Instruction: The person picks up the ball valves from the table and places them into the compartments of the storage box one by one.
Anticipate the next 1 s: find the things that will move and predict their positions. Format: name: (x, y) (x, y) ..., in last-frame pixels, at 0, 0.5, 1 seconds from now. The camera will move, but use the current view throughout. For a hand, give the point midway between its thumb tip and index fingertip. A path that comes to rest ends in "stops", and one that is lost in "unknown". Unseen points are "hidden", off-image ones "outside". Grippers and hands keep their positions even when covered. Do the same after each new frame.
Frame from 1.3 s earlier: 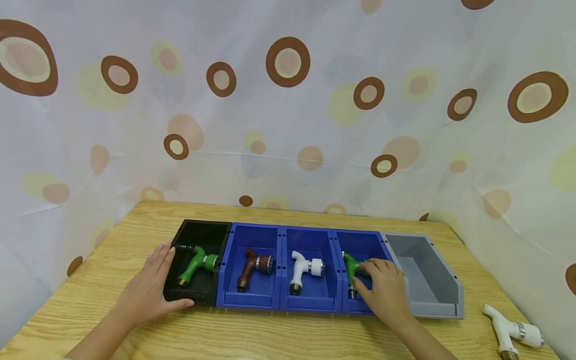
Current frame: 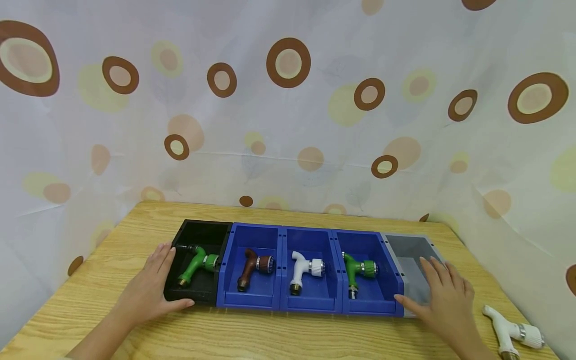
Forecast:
right hand: (408, 276) (427, 280) (450, 283)

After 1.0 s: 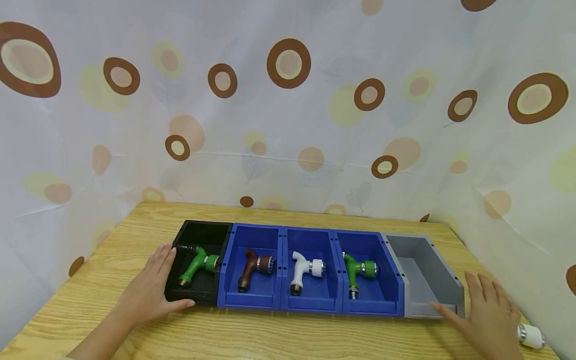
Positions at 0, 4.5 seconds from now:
white plastic ball valve tap: (521, 333) (503, 291)
right hand: (450, 283) (499, 311)

